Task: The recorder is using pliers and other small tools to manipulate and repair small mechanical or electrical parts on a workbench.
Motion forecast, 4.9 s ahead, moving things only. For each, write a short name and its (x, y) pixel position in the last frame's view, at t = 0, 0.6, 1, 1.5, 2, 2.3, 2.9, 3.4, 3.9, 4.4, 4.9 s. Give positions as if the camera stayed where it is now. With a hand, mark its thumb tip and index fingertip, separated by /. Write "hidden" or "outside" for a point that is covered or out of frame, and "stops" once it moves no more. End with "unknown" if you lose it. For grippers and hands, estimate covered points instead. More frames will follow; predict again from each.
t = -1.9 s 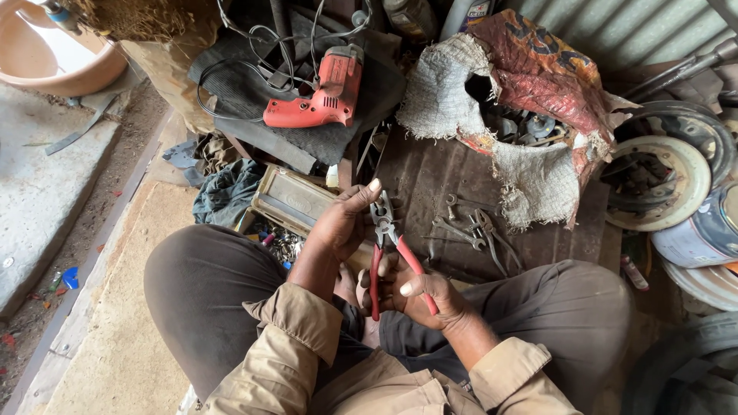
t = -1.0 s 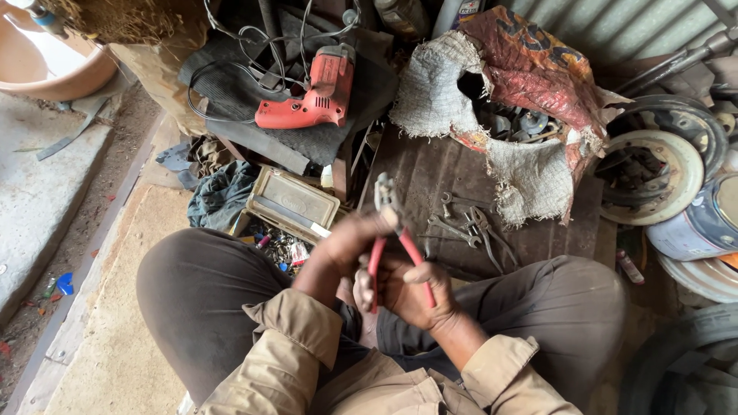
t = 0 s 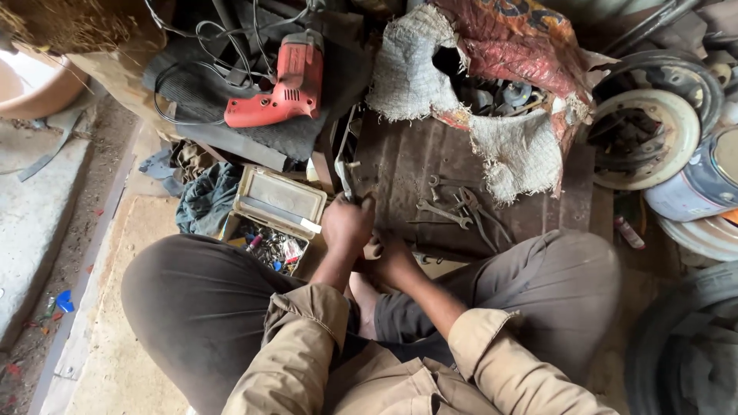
red-handled pliers: (349, 194) (371, 192) (360, 192) (361, 193) (362, 193) (362, 197) (362, 199) (361, 203) (360, 205) (357, 209) (360, 200)
small open-ended spanner: (444, 214) (444, 214) (438, 213) (405, 185) (380, 188) (376, 186) (375, 186) (374, 184) (374, 184) (371, 184) (394, 199)
small brass threaded part: (353, 165) (379, 164) (371, 165) (373, 168) (374, 172) (375, 177) (375, 181) (373, 186) (374, 190) (370, 191) (373, 181)
left hand: (371, 196)/(354, 204) (391, 211)/(373, 203) (383, 207)/(373, 217) (382, 210)/(367, 208) (384, 212)/(373, 216) (381, 215)/(371, 213) (378, 223)/(369, 221) (377, 227)/(367, 229) (377, 230)/(367, 233) (374, 229)/(363, 234) (380, 197)/(361, 227)
right hand: (348, 264)/(366, 236) (365, 268)/(371, 241) (453, 221)/(449, 210) (407, 194)/(401, 197) (385, 191)/(379, 198) (384, 190)/(379, 195) (379, 193)/(379, 208) (374, 190)/(370, 192) (378, 194)/(379, 193) (374, 197)/(377, 195) (399, 209)/(399, 214)

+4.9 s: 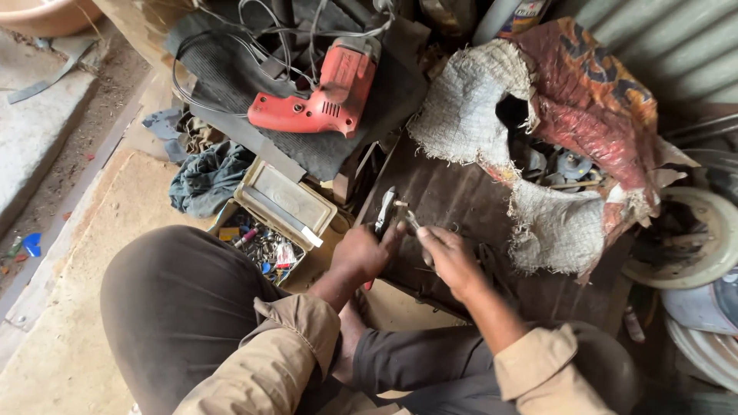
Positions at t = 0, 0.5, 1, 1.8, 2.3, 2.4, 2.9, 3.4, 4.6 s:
small open-ended spanner: (419, 229) (407, 232) (410, 234) (403, 219) (410, 212) (420, 209) (443, 197) (418, 243) (412, 198)
small brass threaded part: (400, 204) (403, 205) (407, 208) (401, 211) (404, 216) (405, 213) (414, 211) stops
left hand: (405, 225)/(375, 249) (398, 218)/(386, 245) (397, 246)/(383, 240) (394, 258)/(379, 257) (394, 259)/(378, 253) (393, 256)/(377, 253) (391, 250)/(385, 252) (396, 249)/(386, 246) (389, 251)/(385, 251)
right hand: (420, 238)/(417, 241) (411, 228)/(403, 229) (412, 217)/(409, 237) (402, 219)/(394, 222) (417, 214)/(427, 209) (413, 213)/(423, 205) (453, 213)/(454, 212) (421, 241)/(411, 241) (438, 190)/(419, 190)

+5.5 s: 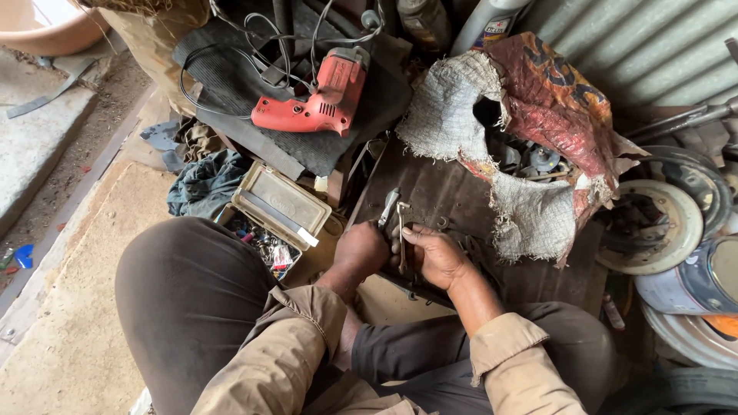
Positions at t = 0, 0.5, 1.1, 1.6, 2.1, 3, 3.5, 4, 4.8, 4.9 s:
small open-ended spanner: (401, 234) (412, 209) (436, 202) (415, 211) (417, 225) (403, 217) (415, 199) (429, 191) (390, 232) (390, 230)
left hand: (378, 240)/(377, 244) (384, 245)/(377, 245) (386, 243)/(376, 244) (387, 240)/(380, 234) (385, 239)/(378, 240) (395, 240)/(376, 239) (386, 241)/(380, 241) (388, 240)/(381, 239) (386, 253)/(378, 248) (385, 257)/(378, 255)
right hand: (407, 230)/(397, 234) (415, 213)/(409, 215) (434, 215)/(434, 200) (420, 228)/(423, 222) (420, 237)/(413, 239) (407, 218)/(399, 216) (415, 204)/(411, 197) (435, 176)/(432, 174) (377, 265)/(380, 249) (379, 265)/(383, 250)

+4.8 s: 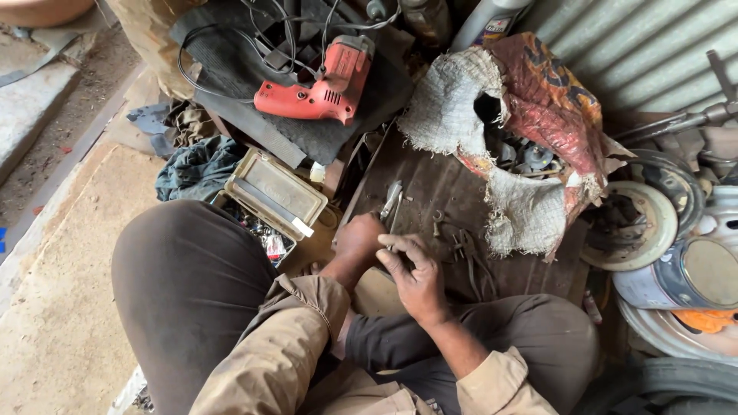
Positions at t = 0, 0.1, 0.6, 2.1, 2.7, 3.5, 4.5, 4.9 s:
red-handled pliers: (386, 210) (385, 209) (383, 207) (388, 210) (388, 213) (386, 210) (390, 190) (385, 210)
small open-ended spanner: (393, 221) (392, 219) (407, 218) (415, 219) (409, 220) (400, 222) stops
right hand: (380, 254)/(383, 238) (381, 254)/(385, 239) (410, 235)/(410, 222) (413, 247)/(414, 228) (422, 168)/(412, 158) (392, 255)/(393, 251) (366, 218)/(378, 210) (393, 254)/(397, 250)

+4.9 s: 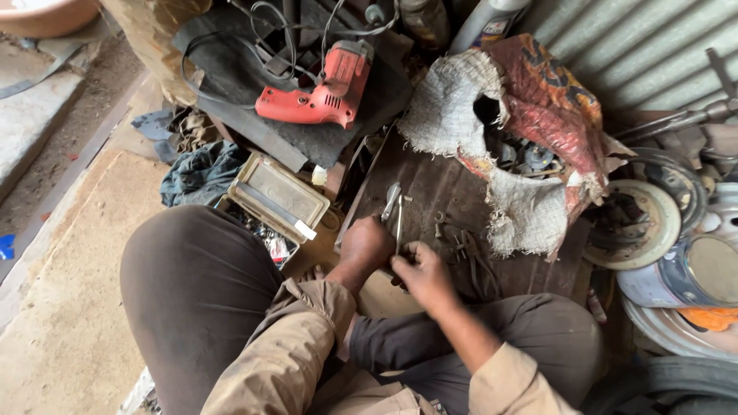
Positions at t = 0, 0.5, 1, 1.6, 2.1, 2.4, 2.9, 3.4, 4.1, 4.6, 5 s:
red-handled pliers: (386, 212) (386, 213) (387, 203) (384, 215) (391, 209) (409, 186) (395, 186) (397, 210) (390, 215) stops
small open-ended spanner: (399, 225) (418, 176) (392, 205) (401, 226) (420, 175) (418, 187) (415, 204) (413, 220) (414, 180) (407, 219) (403, 229)
small brass threaded part: (406, 198) (405, 201) (403, 199) (402, 202) (411, 197) (412, 190) (414, 176) (415, 197) (409, 203) stops
left hand: (384, 235)/(380, 233) (384, 233)/(379, 234) (390, 243)/(382, 232) (386, 238)/(376, 232) (387, 234)/(382, 238) (388, 217)/(383, 218) (399, 217)/(393, 217) (401, 235)/(392, 232) (393, 227)/(385, 234) (385, 234)/(380, 236) (386, 234)/(381, 234)
right hand: (395, 256)/(398, 252) (435, 163)/(430, 151) (377, 223)/(382, 214) (401, 254)/(403, 248) (441, 155)/(439, 154) (426, 165)/(427, 150) (413, 204)/(412, 203) (413, 247)/(412, 248) (420, 138)/(424, 129) (385, 252)/(385, 246) (396, 257)/(396, 256)

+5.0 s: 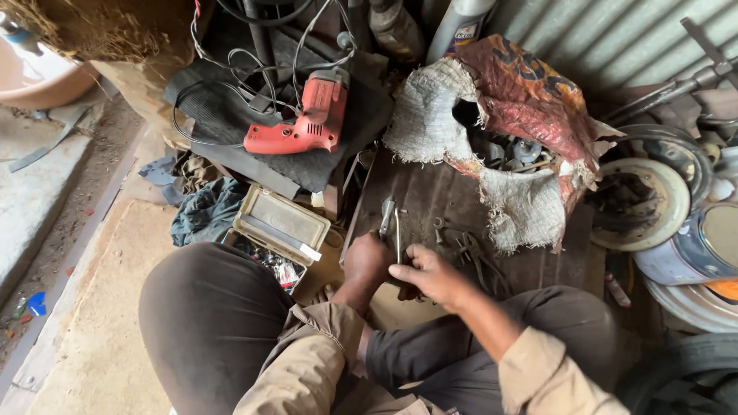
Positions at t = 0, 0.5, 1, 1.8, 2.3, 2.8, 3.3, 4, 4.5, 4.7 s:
small open-ended spanner: (398, 236) (411, 192) (389, 225) (420, 203) (395, 215) (406, 242) (407, 189) (389, 242) (398, 239) (414, 229)
right hand: (394, 265)/(395, 264) (431, 180)/(425, 181) (384, 264)/(382, 251) (431, 196)/(429, 194) (391, 248)/(393, 238) (405, 272)/(415, 259) (432, 161)/(406, 158) (379, 280)/(381, 272) (397, 275)/(403, 253) (423, 246)/(421, 231)

